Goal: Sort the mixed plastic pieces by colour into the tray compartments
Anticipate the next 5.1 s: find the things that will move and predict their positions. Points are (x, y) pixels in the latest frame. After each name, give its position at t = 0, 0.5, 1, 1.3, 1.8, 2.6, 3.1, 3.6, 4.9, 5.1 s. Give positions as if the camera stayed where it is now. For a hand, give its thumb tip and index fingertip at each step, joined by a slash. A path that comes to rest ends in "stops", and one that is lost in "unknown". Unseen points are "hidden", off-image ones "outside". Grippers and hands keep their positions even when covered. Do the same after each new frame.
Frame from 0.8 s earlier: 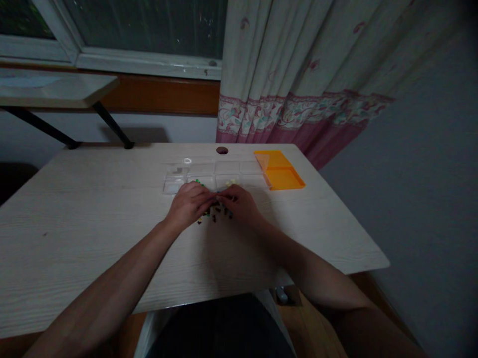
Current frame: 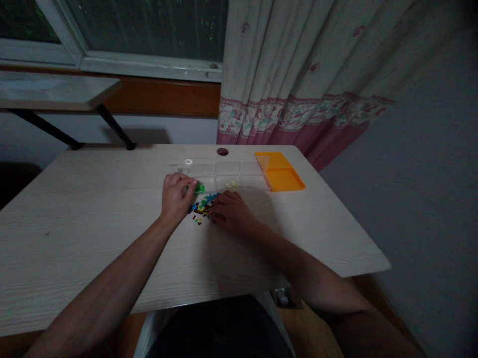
small light blue plastic piece: hidden hidden hidden (211, 208) (216, 197) hidden hidden hidden hidden hidden
left hand: (196, 183)/(197, 183) (196, 184)/(197, 181) (194, 183)/(197, 179) (198, 185)/(202, 180) (214, 203)/(218, 196) (196, 183)/(197, 185) (193, 181)/(195, 186) (195, 183)/(196, 179) (207, 194)/(212, 188) (215, 203)/(217, 196)
right hand: (212, 217)/(210, 215) (211, 216)/(210, 214) (212, 214)/(212, 214) (213, 212)/(212, 213) (218, 197)/(217, 198) (220, 202)/(215, 198) (221, 202)/(218, 198) (219, 201)/(218, 200) (220, 197)/(219, 198) (219, 196)/(217, 197)

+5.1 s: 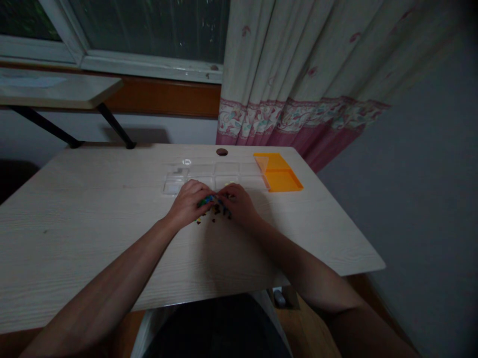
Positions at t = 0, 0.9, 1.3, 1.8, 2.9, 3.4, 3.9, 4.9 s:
left hand: (214, 203)/(217, 196) (198, 183)/(197, 185) (197, 182)/(196, 185) (195, 181)/(194, 184) (207, 193)/(211, 187) (212, 198)/(214, 193) (198, 184)/(200, 182) (195, 182)/(197, 180)
right hand: (218, 196)/(217, 197) (215, 202)/(210, 196) (218, 200)/(214, 198) (218, 201)/(215, 200) (221, 195)/(216, 195) (219, 196)/(215, 194) (214, 203)/(207, 197) (214, 200)/(213, 200)

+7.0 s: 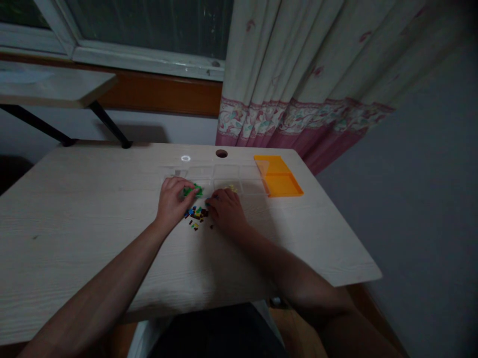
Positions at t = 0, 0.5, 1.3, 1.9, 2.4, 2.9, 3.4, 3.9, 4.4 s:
left hand: (196, 190)/(194, 189) (195, 190)/(193, 189) (208, 206)/(212, 196) (204, 204)/(211, 199) (191, 187)/(195, 184) (191, 188)/(194, 177) (204, 203)/(209, 197) (198, 192)/(200, 190) (192, 186)/(193, 184)
right hand: (209, 207)/(206, 204) (210, 203)/(208, 204) (210, 199)/(210, 202) (211, 199)/(208, 200) (201, 214)/(199, 206) (203, 211)/(201, 211) (212, 199)/(210, 199) (205, 206)/(204, 203) (202, 214)/(200, 214)

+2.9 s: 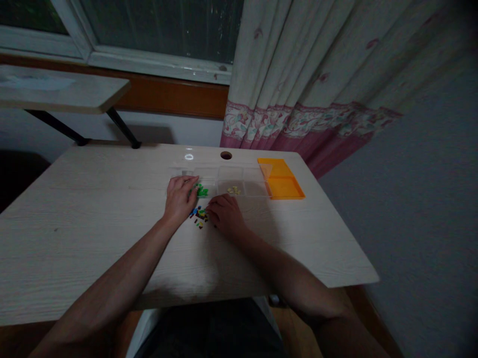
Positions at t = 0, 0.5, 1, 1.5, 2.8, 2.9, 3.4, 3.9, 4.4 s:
left hand: (197, 189)/(200, 178) (210, 203)/(214, 197) (204, 193)/(205, 190) (198, 187)/(199, 185) (208, 198)/(210, 198) (209, 199)/(210, 199) (199, 188)/(199, 189) (197, 187)/(198, 188) (196, 187)/(198, 185)
right hand: (208, 211)/(206, 210) (217, 199)/(215, 199) (210, 206)/(209, 203) (207, 214)/(205, 213) (213, 203)/(212, 199) (213, 203)/(211, 200) (204, 213)/(203, 211) (203, 216)/(202, 216) (214, 201)/(212, 201)

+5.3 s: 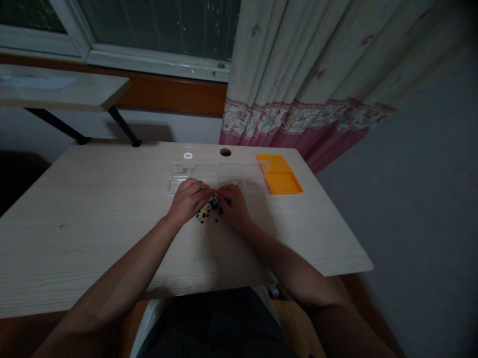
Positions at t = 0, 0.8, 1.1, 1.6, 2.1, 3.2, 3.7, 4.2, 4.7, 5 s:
left hand: (210, 197)/(215, 193) (198, 184)/(199, 183) (197, 183)/(199, 182) (197, 183)/(199, 182) (197, 183)/(200, 183) (201, 186)/(203, 185) (207, 193)/(208, 194) (208, 194)/(210, 195) (199, 185)/(200, 185) (199, 184)/(199, 184)
right hand: (216, 194)/(213, 193) (203, 210)/(204, 207) (204, 210)/(204, 207) (209, 206)/(207, 205) (209, 208)/(205, 207) (208, 205)/(206, 205) (215, 196)/(213, 193) (213, 197)/(209, 194) (198, 225)/(198, 217) (202, 217)/(200, 215)

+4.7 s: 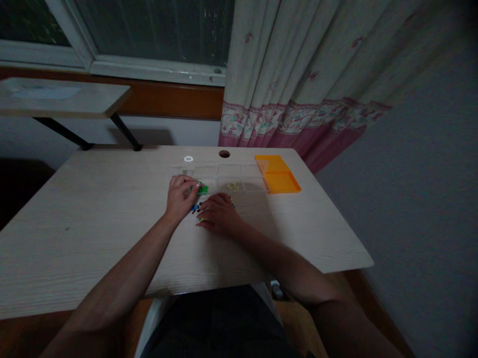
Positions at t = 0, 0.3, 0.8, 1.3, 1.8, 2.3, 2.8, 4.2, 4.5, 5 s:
pile of mixed plastic pieces: (202, 211) (202, 211) (213, 208) (219, 207) stops
left hand: (199, 186)/(199, 186) (198, 185)/(199, 185) (199, 186)/(200, 185) (202, 189)/(206, 183) (214, 199)/(218, 193) (213, 199)/(216, 194) (199, 186)/(199, 185) (214, 210)/(216, 204) (215, 212)/(214, 207) (213, 209)/(214, 208)
right hand: (199, 225)/(198, 218) (202, 217)/(200, 215) (215, 195)/(214, 195) (225, 190)/(224, 190) (221, 195)/(219, 196) (219, 196)/(216, 197) (224, 203)/(221, 202) (225, 207)/(223, 208) (226, 204)/(225, 206) (226, 202)/(224, 203)

